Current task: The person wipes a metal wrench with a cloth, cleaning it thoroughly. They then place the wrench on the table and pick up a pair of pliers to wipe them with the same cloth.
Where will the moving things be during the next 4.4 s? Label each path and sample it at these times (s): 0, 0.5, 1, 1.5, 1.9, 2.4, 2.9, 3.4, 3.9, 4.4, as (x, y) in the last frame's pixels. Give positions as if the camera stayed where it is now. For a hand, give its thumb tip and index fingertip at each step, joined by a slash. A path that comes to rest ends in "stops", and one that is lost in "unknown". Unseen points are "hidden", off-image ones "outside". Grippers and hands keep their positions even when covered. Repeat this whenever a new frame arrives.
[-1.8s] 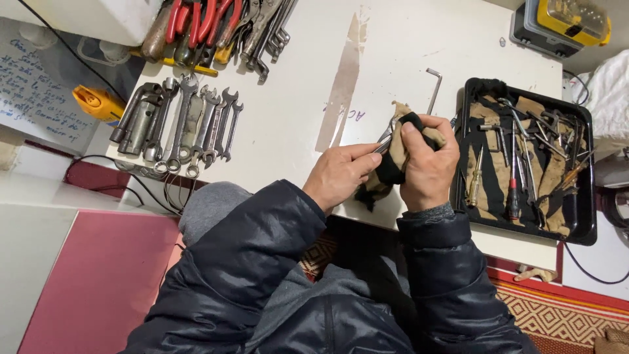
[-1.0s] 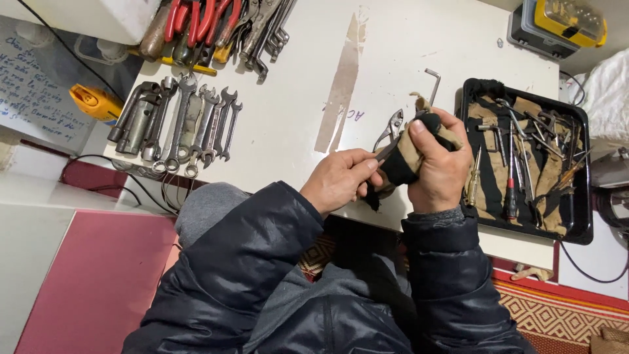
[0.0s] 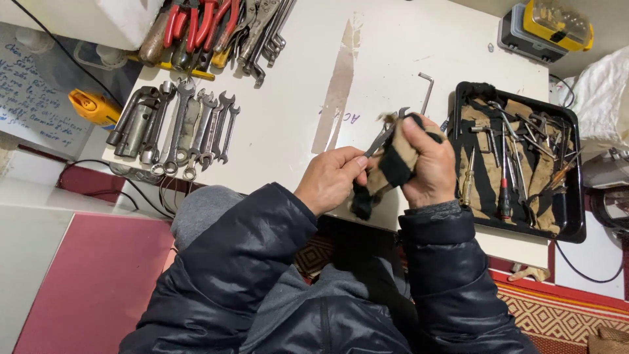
metal open-end wrench: (375, 147) (389, 141) (367, 113) (359, 109) (384, 132) (377, 145) (376, 136) (372, 151) (373, 147) (376, 152)
black and tan striped cloth: (395, 160) (385, 153) (375, 151) (391, 156) (379, 134) (384, 133) (396, 139) (381, 131) (414, 139) (400, 148)
left hand: (360, 160)/(370, 165) (372, 158)/(378, 160) (351, 137)/(360, 137) (346, 130)/(357, 133) (365, 149)/(376, 149) (366, 155)/(375, 163) (360, 151)/(370, 161) (363, 160)/(372, 170) (357, 157)/(363, 166) (360, 156)/(363, 164)
right hand: (406, 120)/(410, 117) (405, 125)/(401, 111) (371, 166)/(379, 148) (417, 130)/(422, 144) (374, 152)/(387, 153) (398, 116)/(409, 129) (413, 134)/(420, 143) (391, 118)/(400, 121) (433, 114)/(441, 116) (389, 133)/(399, 128)

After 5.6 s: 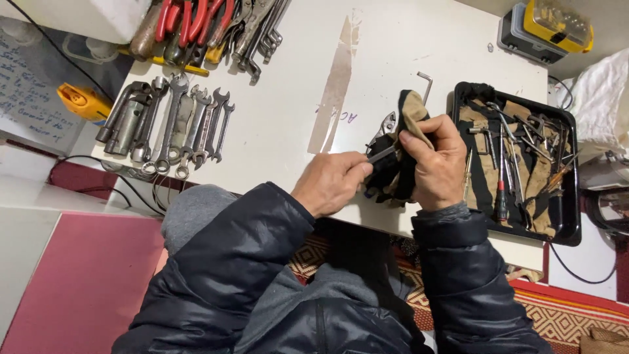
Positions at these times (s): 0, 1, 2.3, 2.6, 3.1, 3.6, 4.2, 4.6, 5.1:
black and tan striped cloth: (401, 152) (386, 142) (407, 151) (394, 136) (408, 159) (407, 150) (386, 156) (413, 151) (399, 165)
left hand: (365, 166)/(370, 172) (371, 162)/(376, 158) (374, 163)/(380, 174) (373, 156)/(380, 168) (378, 169)/(381, 180) (372, 157)/(377, 176) (373, 171)/(378, 173) (373, 166)/(371, 185) (370, 167)/(366, 179)
right hand: (399, 133)/(410, 131) (387, 127)/(398, 122) (445, 116)/(450, 114) (413, 129)/(429, 122) (426, 120)/(434, 114) (428, 123)/(445, 118) (386, 136)/(395, 125) (452, 116)/(460, 111) (402, 134)/(409, 123)

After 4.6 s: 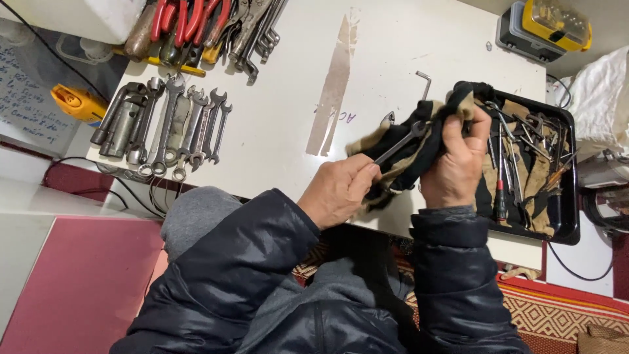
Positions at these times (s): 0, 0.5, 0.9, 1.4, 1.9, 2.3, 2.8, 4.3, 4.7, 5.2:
metal open-end wrench: (387, 154) (384, 160) (382, 157) (382, 159) (375, 152) (374, 149) (373, 146) (391, 169) (391, 167) (380, 165)
black and tan striped cloth: (413, 149) (400, 163) (405, 150) (395, 161) (404, 144) (372, 147) (393, 155) (407, 160) (409, 174) (394, 155)
left hand: (374, 165)/(371, 185) (371, 166)/(366, 178) (370, 163)/(361, 178) (370, 163)/(375, 180) (365, 158)/(360, 176) (366, 152)/(365, 173) (360, 155)/(363, 172) (380, 170)/(383, 186) (377, 168)/(382, 182) (369, 164)/(379, 176)
right hand: (452, 114)/(460, 109) (402, 133)/(409, 121) (438, 117)/(445, 117) (396, 137)/(407, 130) (446, 122)/(452, 119) (380, 141)/(390, 138) (423, 125)/(432, 122) (445, 118)/(445, 121) (433, 124)/(427, 126) (408, 136)/(415, 129)

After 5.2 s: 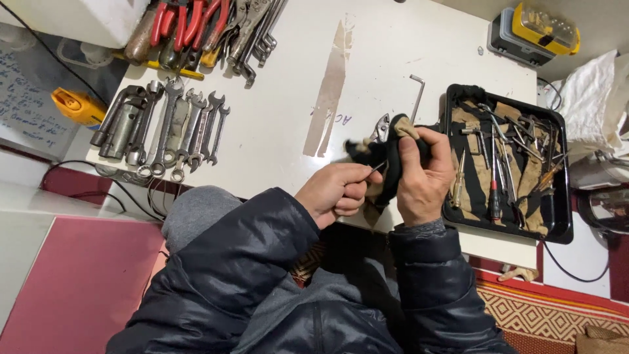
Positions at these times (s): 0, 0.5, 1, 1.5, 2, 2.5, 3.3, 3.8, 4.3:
metal open-end wrench: (376, 167) (380, 164) (374, 171) (365, 154) (363, 163) (365, 153) (371, 156) (367, 159) (374, 155)
black and tan striped cloth: (389, 157) (396, 174) (388, 178) (393, 164) (365, 162) (384, 148) (387, 158) (376, 165) (387, 159)
left hand: (366, 166)/(375, 177) (368, 171)/(373, 193) (368, 171)/(365, 192) (357, 160)/(358, 182) (363, 168)/(350, 185) (360, 165)/(348, 183) (361, 162)/(362, 183) (358, 159)/(365, 182) (361, 155)/(366, 177)
right hand: (403, 139)/(409, 131) (434, 133)/(427, 135) (385, 142)/(391, 139) (434, 132)/(434, 134) (378, 144)/(385, 142) (408, 131)/(411, 129) (429, 130)/(431, 131) (389, 135)/(397, 131) (415, 131)/(420, 130)

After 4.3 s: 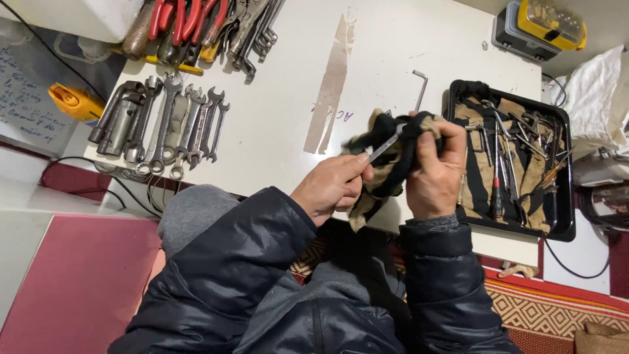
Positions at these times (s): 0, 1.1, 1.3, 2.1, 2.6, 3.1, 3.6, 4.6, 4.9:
metal open-end wrench: (377, 152) hidden hidden hidden (379, 158) (378, 159) (378, 159) (382, 161) (373, 164)
black and tan striped cloth: (391, 157) (375, 159) (377, 159) (376, 160) (388, 158) (374, 160) (390, 168) (397, 157) (383, 154)
left hand: (364, 153)/(369, 175) (369, 158)/(367, 187) (374, 166)/(371, 188) (369, 162)/(369, 187) (369, 167)/(370, 192) (365, 165)/(364, 192) (368, 169)/(366, 195) (369, 174)/(358, 192) (364, 175)/(353, 190)
right hand: (420, 128)/(426, 128) (385, 146)/(395, 144) (389, 141)/(403, 136) (388, 138)/(400, 137) (412, 130)/(425, 131) (380, 143)/(393, 140) (413, 136)/(424, 135) (452, 132)/(455, 132) (399, 133)/(409, 123)

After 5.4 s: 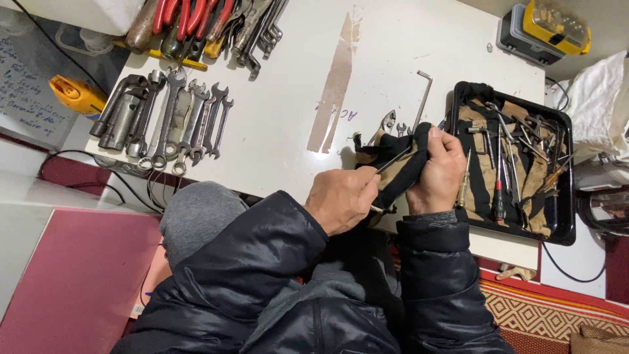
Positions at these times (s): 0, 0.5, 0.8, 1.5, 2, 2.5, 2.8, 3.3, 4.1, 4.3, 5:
black and tan striped cloth: (399, 167) (388, 167) (388, 167) (391, 164) (402, 157) (391, 153) (400, 161) (397, 159) (396, 165) (395, 177) (396, 189)
left hand: (373, 178)/(366, 191) (373, 177)/(360, 192) (366, 171)/(365, 181) (375, 174)/(368, 184) (379, 173)/(376, 180) (370, 166)/(382, 174) (367, 165)/(381, 173) (364, 164)/(379, 173) (366, 171)/(375, 179) (370, 176)/(374, 186) (376, 177)/(377, 189)
right hand: (436, 128)/(436, 132) (401, 129)/(412, 128) (397, 136)/(405, 132) (413, 132)/(419, 131) (452, 132)/(448, 132) (416, 132)/(433, 121) (445, 134)/(446, 129) (422, 135)/(438, 127) (421, 137)/(430, 127) (402, 151)/(414, 135) (405, 172)/(413, 154)

